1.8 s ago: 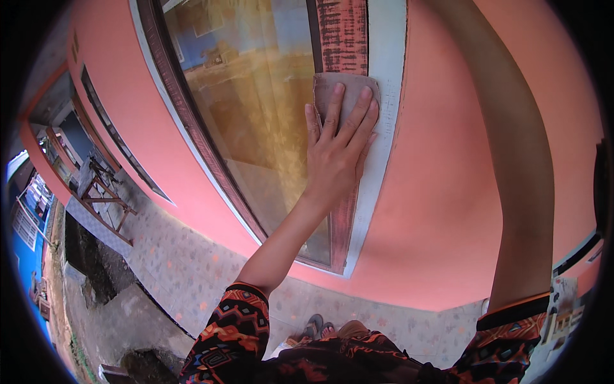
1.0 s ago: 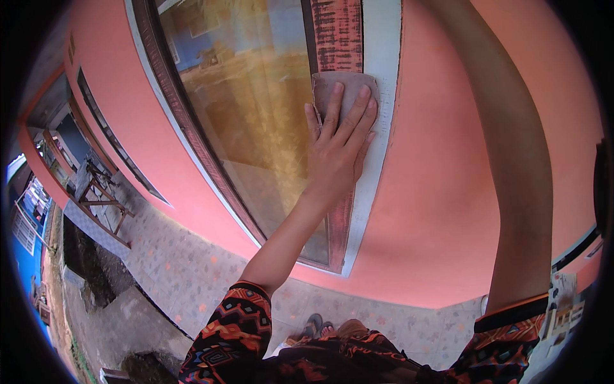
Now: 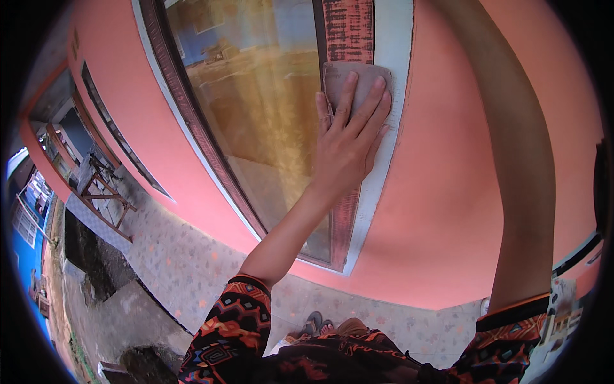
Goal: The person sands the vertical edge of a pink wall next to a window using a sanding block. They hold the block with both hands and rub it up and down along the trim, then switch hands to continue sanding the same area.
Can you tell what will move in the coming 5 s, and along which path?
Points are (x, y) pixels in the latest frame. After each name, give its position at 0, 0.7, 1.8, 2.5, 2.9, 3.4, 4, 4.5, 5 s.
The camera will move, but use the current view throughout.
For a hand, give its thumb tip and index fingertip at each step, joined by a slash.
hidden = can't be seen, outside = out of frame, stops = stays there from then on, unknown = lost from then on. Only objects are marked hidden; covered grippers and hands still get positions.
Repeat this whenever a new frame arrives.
folded brown sandpaper sheet: (357, 89) (360, 93) (379, 51) (353, 85) (356, 89) (357, 85) (381, 63) (373, 82) (366, 100)
left hand: (384, 127)/(390, 94) (381, 130)/(386, 101) (406, 92)/(411, 58) (381, 117)/(386, 84) (380, 123)/(386, 92) (381, 120)/(389, 88) (406, 106)/(415, 72) unknown

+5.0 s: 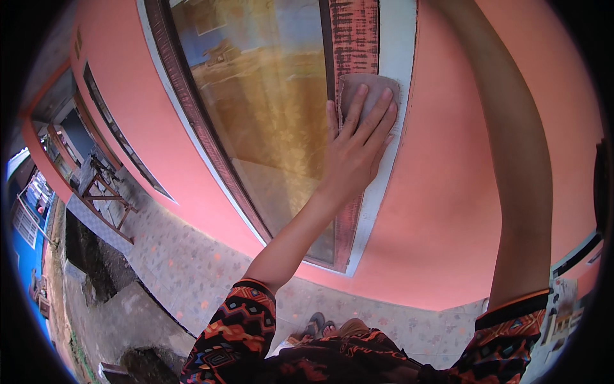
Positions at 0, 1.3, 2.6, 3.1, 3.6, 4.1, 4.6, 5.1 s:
folded brown sandpaper sheet: (368, 101) hidden (365, 94) (309, 237) (277, 286) (302, 284) (346, 291) (395, 290)
rolled brown sandpaper: hidden hidden hidden hidden (400, 210) (367, 272) (397, 294) (443, 299)
right hand: outside outside outside outside (376, 206)/(362, 149) (358, 270)/(352, 265) (365, 295)/(367, 283) (433, 290)/(422, 292)

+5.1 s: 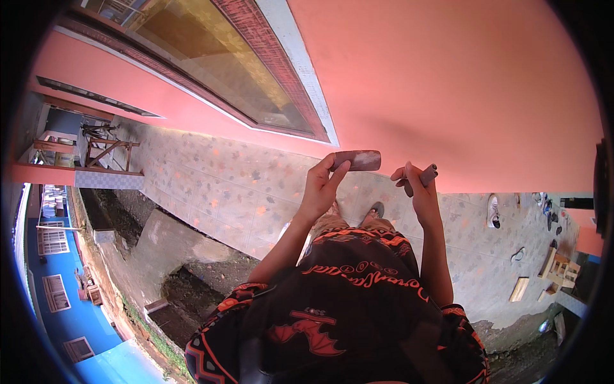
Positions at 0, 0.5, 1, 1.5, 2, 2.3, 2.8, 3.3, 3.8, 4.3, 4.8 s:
folded brown sandpaper sheet: (356, 160) (364, 166) (346, 176) (345, 182) (355, 173) (345, 175) (342, 179) (336, 179) (328, 174) (289, 162) (301, 148)
rolled brown sandpaper: (422, 180) (403, 177) (382, 170) (381, 174) (394, 170) (402, 172) (402, 182) (384, 185) (368, 167) (319, 152) (327, 154)
left hand: (352, 167)/(352, 156) (354, 161)/(353, 160) (330, 174)/(329, 173) (326, 170)/(326, 173) (333, 164)/(335, 169) (332, 169)/(333, 165) (331, 167)/(333, 165) (320, 168)/(323, 164) (316, 168)/(319, 164) (274, 161)/(279, 151) (267, 142)/(261, 120)
right hand: (407, 164)/(396, 166) (392, 175)/(387, 179) (370, 168)/(367, 171) (371, 174)/(364, 182) (369, 178)/(370, 175) (385, 178)/(378, 177) (389, 180)/(398, 194) (371, 186)/(367, 187) (350, 160)/(345, 169) (294, 162)/(298, 156) (298, 150)/(301, 143)

